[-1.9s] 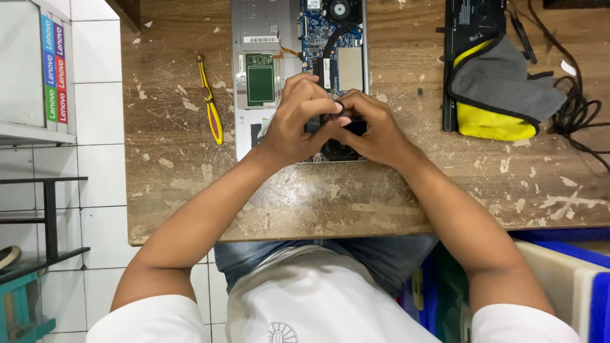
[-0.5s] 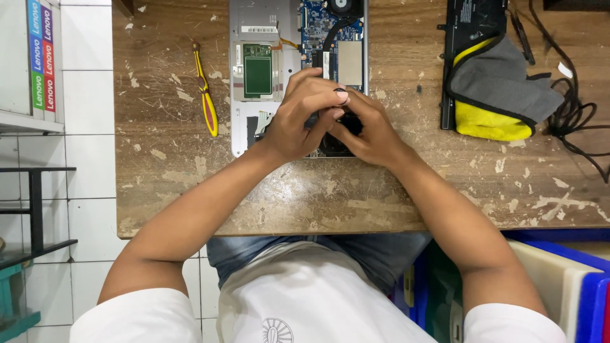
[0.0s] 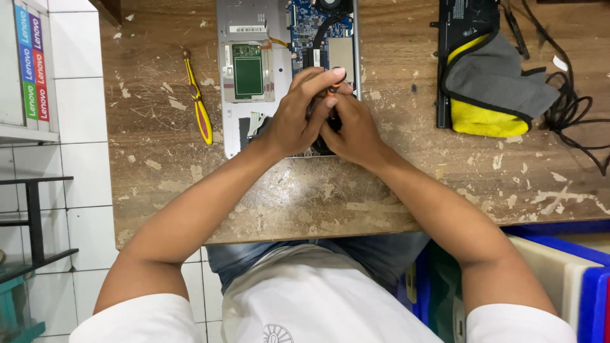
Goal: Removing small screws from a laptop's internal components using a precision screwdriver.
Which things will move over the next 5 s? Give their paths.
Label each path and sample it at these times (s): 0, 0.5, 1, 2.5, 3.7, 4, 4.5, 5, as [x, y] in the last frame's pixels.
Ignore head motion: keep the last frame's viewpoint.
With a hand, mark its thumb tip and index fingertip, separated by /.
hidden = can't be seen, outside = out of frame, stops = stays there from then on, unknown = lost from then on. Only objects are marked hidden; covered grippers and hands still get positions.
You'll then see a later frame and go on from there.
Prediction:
black and orange precision screwdriver: [331, 92] [325, 69] [326, 72] [320, 79] [324, 70] [321, 73] [329, 71] [321, 71]
left hand: [338, 99]/[344, 69] [325, 79]/[332, 48] [319, 84]/[333, 60] [326, 91]/[317, 86] [321, 79]/[333, 75] [323, 84]/[327, 77] [319, 78]/[333, 73] [323, 82]/[326, 47]
right hand: [317, 114]/[320, 107] [314, 86]/[315, 92] [319, 90]/[319, 91] [311, 95]/[313, 88] [313, 92]/[309, 81] [310, 90]/[311, 89] [312, 93]/[312, 76] [320, 90]/[348, 44]

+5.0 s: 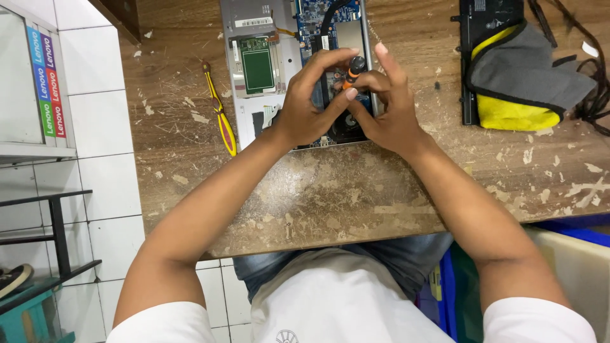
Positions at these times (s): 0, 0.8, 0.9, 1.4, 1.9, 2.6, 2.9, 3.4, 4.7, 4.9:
left hand: [354, 89]/[355, 53] [364, 82]/[362, 76] [366, 90]/[353, 77] [365, 93]/[360, 76] [365, 92]/[364, 71] [367, 89]/[357, 75] [359, 76]/[362, 71] [363, 78]/[363, 72] [367, 83]/[358, 71] [363, 87]/[365, 70]
right hand: [347, 96]/[380, 49] [344, 103]/[363, 44] [340, 100]/[349, 84] [343, 96]/[348, 91] [349, 96]/[342, 90] [340, 98]/[344, 85] [350, 95]/[333, 88] [349, 96]/[337, 85] [341, 96]/[336, 83] [341, 100]/[337, 99]

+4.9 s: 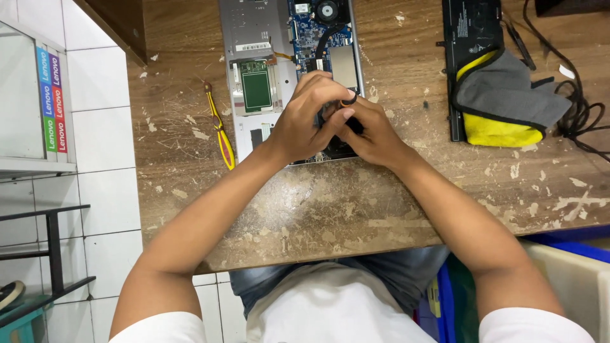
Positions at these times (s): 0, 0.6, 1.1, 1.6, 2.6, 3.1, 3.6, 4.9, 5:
black and orange precision screwdriver: [343, 105] [347, 129] [345, 124] [341, 124] [339, 122] [340, 124] [337, 125] [343, 122] [342, 122]
left hand: [353, 111]/[354, 96] [354, 137]/[355, 124] [348, 135]/[353, 121] [363, 131]/[349, 119] [362, 128]/[349, 115] [365, 134]/[349, 118] [365, 133]/[347, 119] [361, 126]/[352, 119] [359, 129]/[352, 116]
right hand: [333, 122]/[329, 120] [331, 141]/[325, 140] [336, 138]/[329, 126] [338, 138]/[336, 134] [339, 137]/[338, 135] [340, 137]/[333, 135] [343, 136]/[336, 136] [331, 141]/[334, 141] [331, 137]/[326, 132]

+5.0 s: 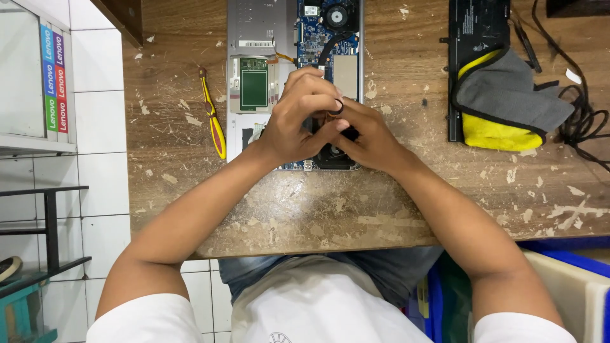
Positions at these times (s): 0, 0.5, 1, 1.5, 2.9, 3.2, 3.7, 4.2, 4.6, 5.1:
left hand: [348, 121]/[342, 107] [342, 120]/[330, 108] [341, 126]/[333, 116] [345, 132]/[341, 115] [337, 131]/[334, 113] [337, 127]/[331, 118] [339, 130]/[327, 117] [336, 132]/[328, 113] [340, 134]/[325, 117] [332, 131]/[325, 111]
right hand: [322, 129]/[317, 124] [323, 130]/[322, 129] [324, 133]/[327, 123] [323, 135]/[326, 127] [326, 133]/[319, 129] [322, 141]/[319, 124] [321, 138]/[322, 123] stops

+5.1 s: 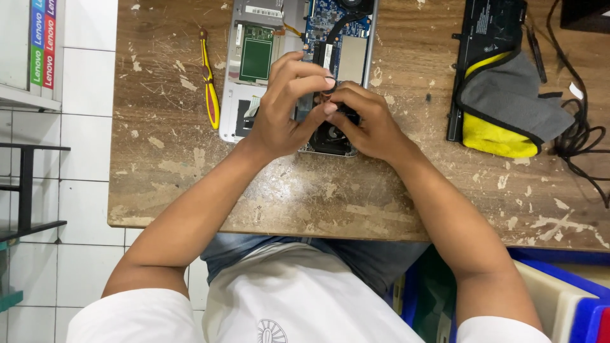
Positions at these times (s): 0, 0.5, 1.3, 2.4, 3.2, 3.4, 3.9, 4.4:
right hand: [323, 114]/[322, 105] [329, 110]/[320, 105] [323, 113]/[319, 107] [326, 113]/[316, 91] [329, 110]/[316, 94] [321, 113]/[322, 101] [327, 108]/[321, 102] [326, 110]/[317, 101]

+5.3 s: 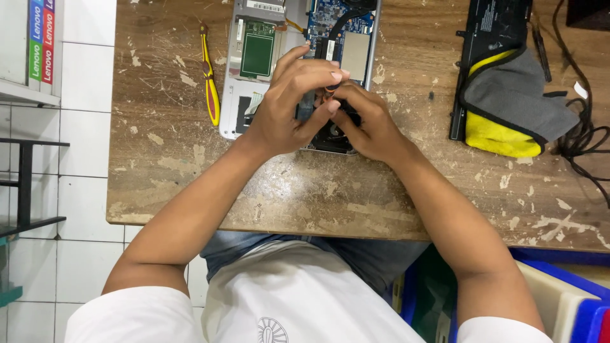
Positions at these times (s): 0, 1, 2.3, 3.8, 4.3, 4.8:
left hand: [337, 103]/[337, 81] [344, 105]/[337, 85] [336, 101]/[337, 83] [336, 98]/[336, 78] [337, 100]/[337, 83] [319, 95]/[336, 80]
right hand: [328, 110]/[321, 95] [326, 109]/[327, 100] [499, 199]/[496, 191] unknown

